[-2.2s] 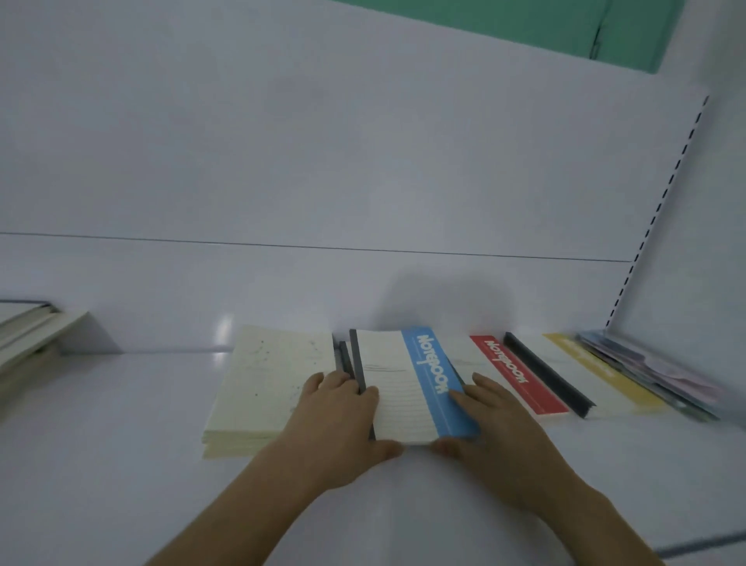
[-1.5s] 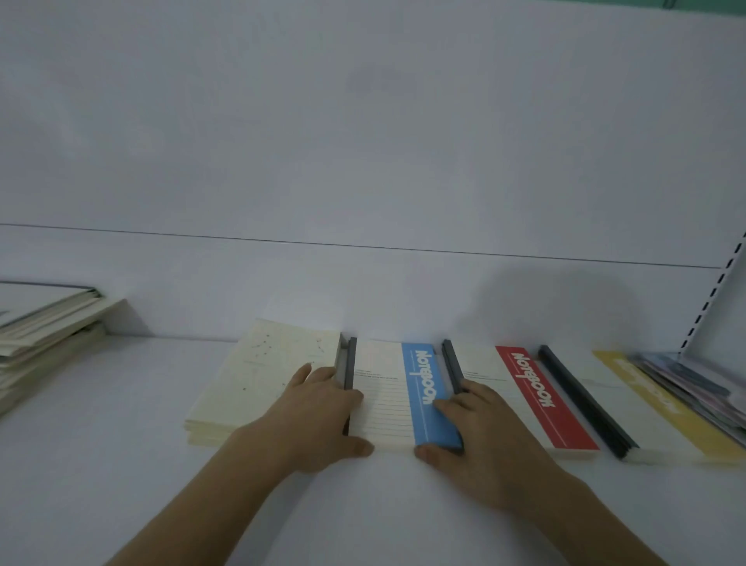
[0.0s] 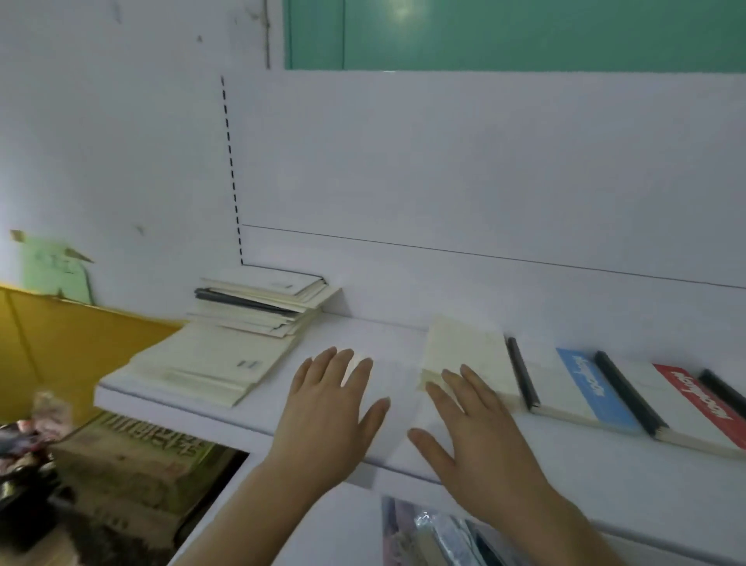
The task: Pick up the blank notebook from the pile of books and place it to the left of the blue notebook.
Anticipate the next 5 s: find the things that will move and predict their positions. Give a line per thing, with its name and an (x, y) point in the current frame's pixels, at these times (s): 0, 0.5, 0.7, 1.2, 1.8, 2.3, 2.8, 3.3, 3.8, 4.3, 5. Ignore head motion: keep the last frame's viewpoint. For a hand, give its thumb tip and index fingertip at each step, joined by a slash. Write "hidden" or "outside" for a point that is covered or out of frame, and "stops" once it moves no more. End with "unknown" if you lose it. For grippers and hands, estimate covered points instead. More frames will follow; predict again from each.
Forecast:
plain cream notebook: (216, 350) (216, 350) (216, 350) (211, 343) (199, 307) (154, 319) (156, 305) (191, 325) (225, 304) hidden hidden
plain cream notebook: hidden hidden hidden hidden hidden (236, 359) (255, 319) (270, 333) (259, 343) (403, 358) (472, 354)
left hand: (382, 396)/(361, 371) (183, 385)/(183, 354) (186, 369)/(185, 334) (173, 344)/(187, 331) (149, 312)/(164, 300) (107, 319)/(110, 299) (105, 309)/(107, 286) (154, 326)/(161, 306) (202, 333)/(206, 318) (358, 343)/(353, 308) (441, 337)/(435, 344)
right hand: (414, 423)/(423, 377) (212, 395)/(244, 352) (207, 375)/(240, 340) (202, 345)/(223, 360) (212, 314)/(196, 326) (199, 376)/(225, 371) (258, 316)/(265, 327) (283, 344)/(266, 348) (283, 377)/(264, 387) (405, 394)/(452, 364) (480, 377)/(510, 351)

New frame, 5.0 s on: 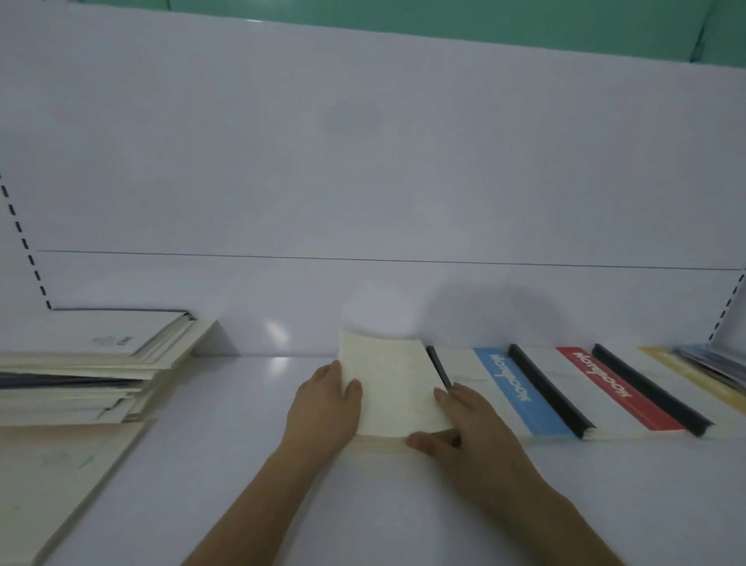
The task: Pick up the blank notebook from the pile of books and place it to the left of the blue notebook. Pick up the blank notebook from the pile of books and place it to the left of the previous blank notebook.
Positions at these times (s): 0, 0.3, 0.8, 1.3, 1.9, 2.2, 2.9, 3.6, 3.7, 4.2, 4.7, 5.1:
speckled cream notebook: (52, 484) (52, 484) (52, 484) (52, 484) (52, 484) (60, 477) outside outside outside outside hidden hidden
speckled cream notebook: outside outside outside outside outside outside outside outside outside outside (18, 477) (233, 417)
left hand: (354, 375)/(348, 384) (385, 425)/(352, 362) (374, 419)/(342, 356) (285, 418)/(270, 370) outside outside outside outside outside outside outside (183, 426)/(194, 399)
right hand: (409, 426)/(435, 376) (413, 429)/(431, 382) (409, 427)/(426, 379) (322, 444)/(342, 398) outside/(27, 468) outside outside outside outside outside outside/(110, 482) (238, 456)/(288, 396)

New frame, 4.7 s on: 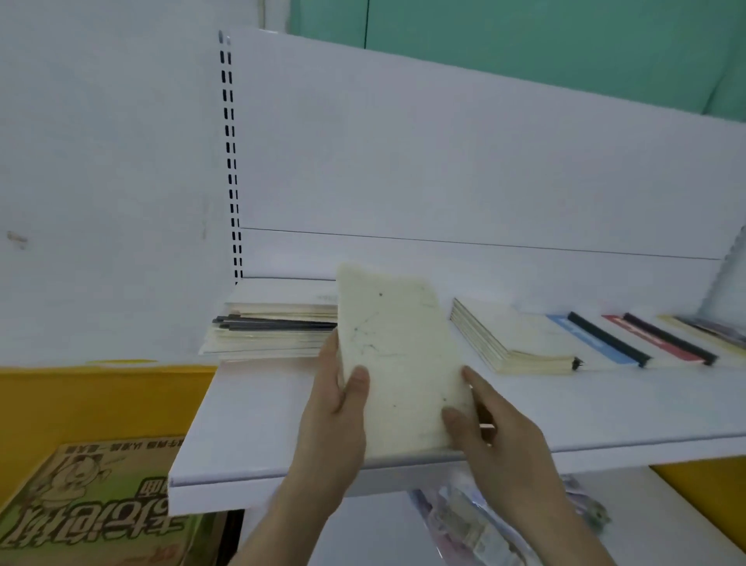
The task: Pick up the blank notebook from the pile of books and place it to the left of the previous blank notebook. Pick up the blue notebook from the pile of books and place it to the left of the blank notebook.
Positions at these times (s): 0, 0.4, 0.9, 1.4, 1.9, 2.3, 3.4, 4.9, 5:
speckled cream notebook: (402, 362) (455, 344) (438, 347) (434, 347) (429, 342) (431, 341) (446, 343) stops
blue-striped notebook: (286, 293) (286, 293) (286, 293) (286, 293) (286, 293) (286, 293) (309, 292) (265, 261) (283, 261)
blue-striped notebook: hidden hidden hidden hidden hidden hidden hidden (338, 244) (347, 258)
left hand: (359, 362)/(354, 324) (420, 352)/(415, 336) (439, 352)/(402, 346) (426, 374)/(408, 343) (413, 368)/(397, 354) (415, 367)/(402, 352) (292, 290)/(279, 261) (257, 278)/(256, 256) (276, 276)/(277, 255)
right hand: (447, 404)/(461, 362) (491, 360)/(504, 327) (458, 351)/(465, 348) (460, 377)/(455, 349) (462, 367)/(455, 346) (472, 367)/(460, 353) (353, 278)/(354, 289) (390, 258)/(382, 274) (394, 276)/(388, 297)

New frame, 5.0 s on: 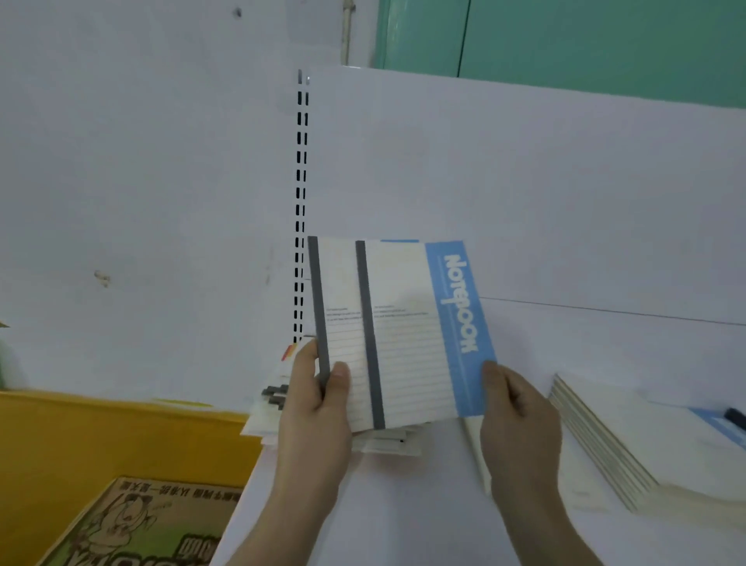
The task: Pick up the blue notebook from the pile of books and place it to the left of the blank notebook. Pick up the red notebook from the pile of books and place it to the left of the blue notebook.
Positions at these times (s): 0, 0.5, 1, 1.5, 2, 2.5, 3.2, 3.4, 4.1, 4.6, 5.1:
blue-striped notebook: (346, 333) (488, 362) hidden hidden hidden hidden hidden hidden hidden hidden hidden
blue-striped notebook: (425, 333) (557, 387) outside outside outside outside outside stops
left hand: (337, 359)/(339, 332) (507, 424)/(505, 380) outside outside outside/(741, 480) outside/(729, 471) outside outside outside/(497, 509) (393, 424)/(358, 372) (348, 396)/(333, 367)
right hand: (492, 366)/(480, 393) (640, 460)/(623, 434) outside outside outside outside outside outside outside/(594, 506) (450, 413)/(432, 360) (421, 394)/(416, 396)

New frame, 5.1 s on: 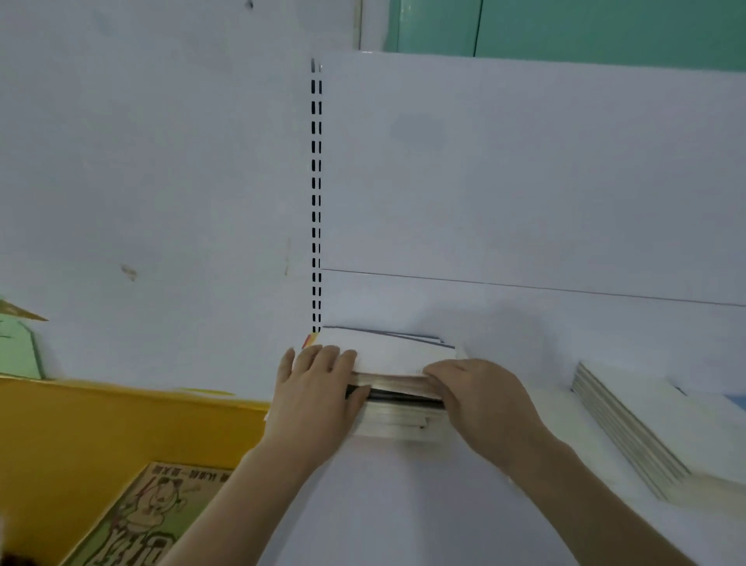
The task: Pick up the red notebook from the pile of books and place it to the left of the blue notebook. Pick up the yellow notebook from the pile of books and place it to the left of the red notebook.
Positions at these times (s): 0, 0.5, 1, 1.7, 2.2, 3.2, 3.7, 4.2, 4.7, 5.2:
red-striped notebook: (387, 355) (427, 302) (367, 316) (323, 317) (342, 320) hidden hidden hidden hidden hidden
red-striped notebook: hidden (325, 346) (368, 316) (436, 269) (394, 329) hidden outside outside outside outside
left hand: (366, 383)/(351, 355) (400, 346)/(372, 309) (322, 344)/(312, 307) (281, 347)/(252, 293) (360, 349)/(331, 294) outside outside outside outside outside
right hand: (440, 381)/(435, 383) (500, 338)/(477, 342) (444, 345)/(434, 327) (523, 288)/(506, 299) (479, 367)/(453, 367) outside outside outside outside outside

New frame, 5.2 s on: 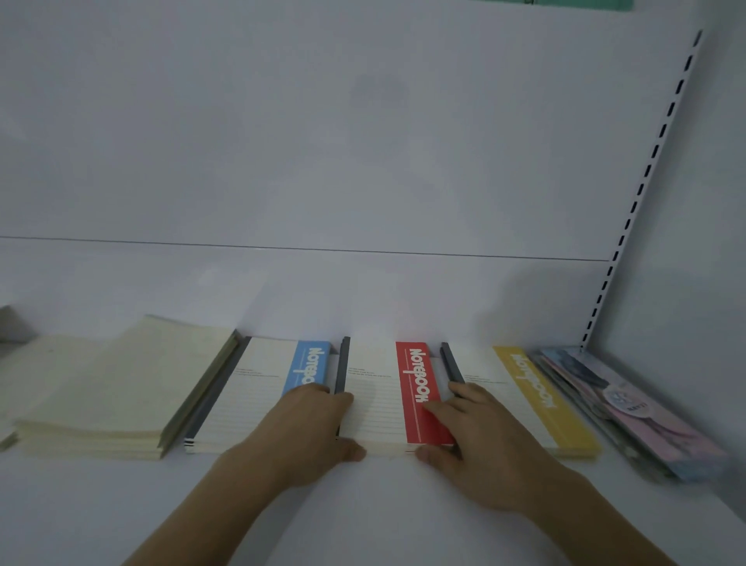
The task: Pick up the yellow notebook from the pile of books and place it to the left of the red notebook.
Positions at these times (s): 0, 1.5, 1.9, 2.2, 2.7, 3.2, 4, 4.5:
red-striped notebook: (393, 393) (43, 505) hidden hidden hidden hidden hidden hidden
left hand: (369, 442)/(351, 400) outside outside outside outside outside outside outside
right hand: (416, 445)/(421, 392) outside outside outside outside outside outside outside

